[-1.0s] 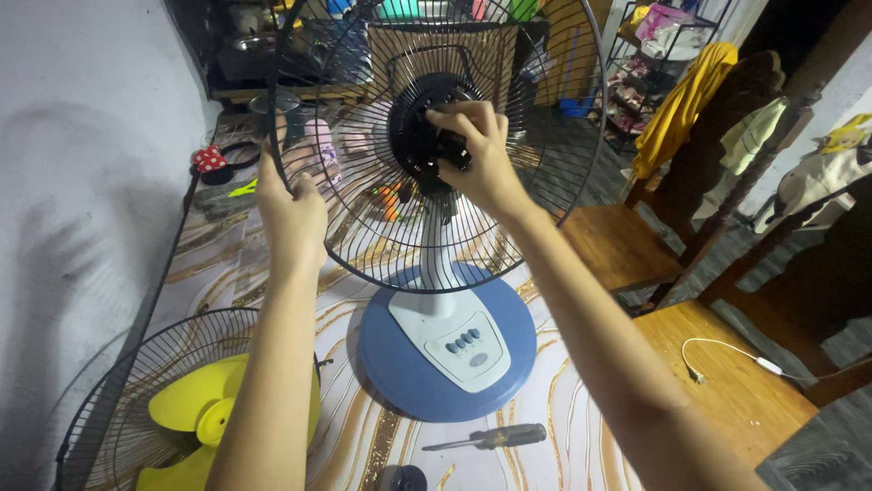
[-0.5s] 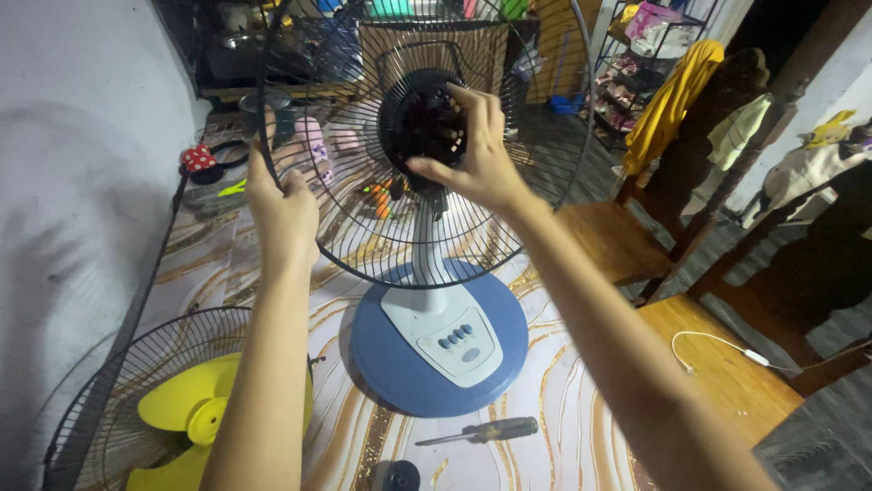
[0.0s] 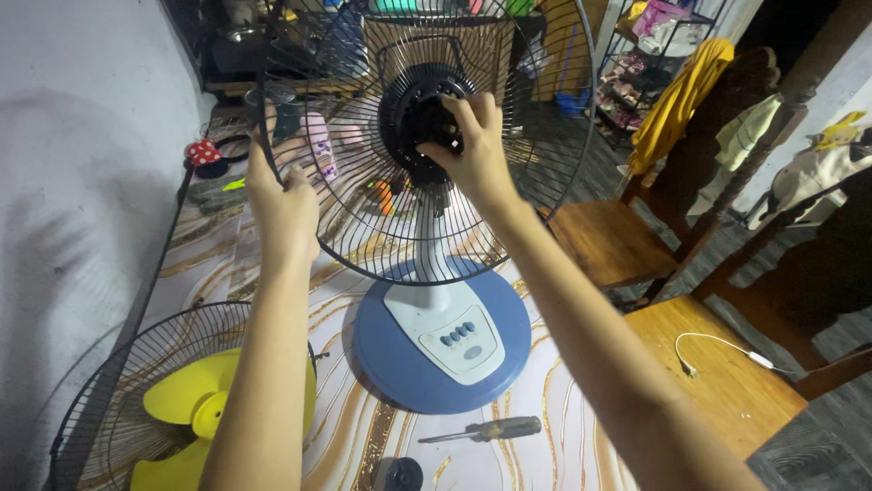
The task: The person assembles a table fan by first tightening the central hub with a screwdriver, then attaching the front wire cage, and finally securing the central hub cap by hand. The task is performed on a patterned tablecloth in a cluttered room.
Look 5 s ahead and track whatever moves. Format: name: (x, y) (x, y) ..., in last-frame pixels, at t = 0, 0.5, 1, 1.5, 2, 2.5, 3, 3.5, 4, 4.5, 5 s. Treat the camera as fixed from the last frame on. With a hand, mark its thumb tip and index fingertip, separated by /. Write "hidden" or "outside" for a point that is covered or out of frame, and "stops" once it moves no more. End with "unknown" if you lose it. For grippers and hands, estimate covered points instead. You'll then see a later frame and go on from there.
left hand: (298, 172)/(272, 112) (303, 168)/(278, 126) (360, 229)/(335, 232) (386, 246)/(381, 221) (383, 245)/(371, 219) stops
right hand: (424, 151)/(443, 99) (427, 162)/(441, 89) (425, 147)/(447, 106) (424, 147)/(444, 107) (440, 157)/(433, 104) (416, 152)/(459, 90) (431, 155)/(431, 96) (412, 156)/(459, 91) (431, 152)/(428, 91) (459, 153)/(444, 85) (428, 157)/(444, 88)

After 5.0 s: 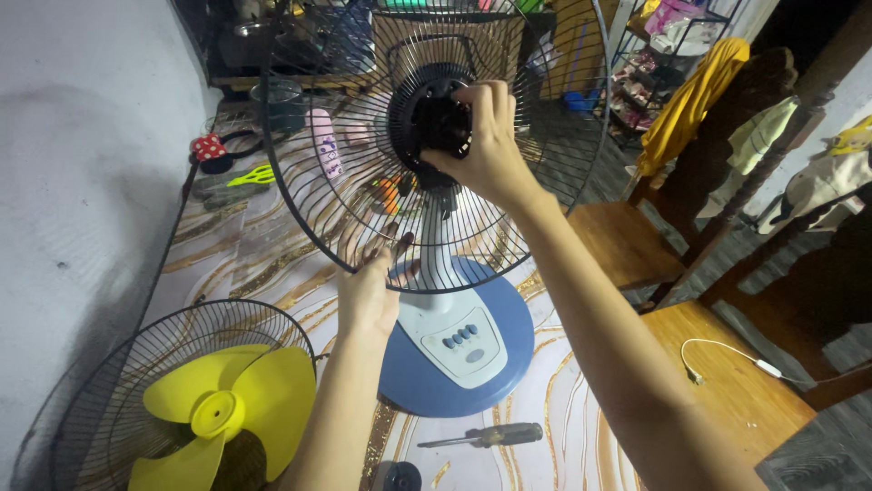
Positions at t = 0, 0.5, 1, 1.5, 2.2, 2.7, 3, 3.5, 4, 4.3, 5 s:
left hand: (387, 250)/(371, 223) (387, 250)/(370, 226) (386, 250)/(369, 223) (383, 248)/(368, 219) (386, 250)/(375, 223) (386, 252)/(369, 224) (387, 253)/(372, 225) (352, 251)/(296, 230) (430, 156)/(426, 108) (427, 155)/(423, 116) (445, 166)/(431, 106)
right hand: (432, 158)/(451, 87) (450, 161)/(450, 85) (422, 141)/(460, 105) (418, 143)/(449, 100) (459, 158)/(434, 94) (421, 142)/(452, 101) (450, 160)/(427, 114) (450, 158)/(431, 108) (444, 158)/(452, 91) (444, 160)/(454, 94) (462, 128)/(461, 92)

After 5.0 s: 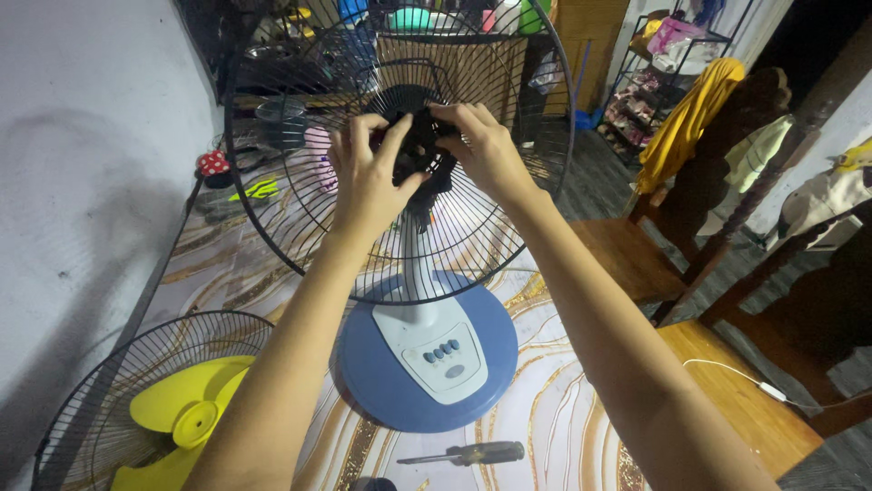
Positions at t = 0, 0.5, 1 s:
left hand: (422, 180)/(405, 121) (425, 180)/(395, 141) (418, 184)/(390, 142)
right hand: (439, 143)/(436, 108) (439, 174)/(438, 106) (434, 168)/(438, 104)

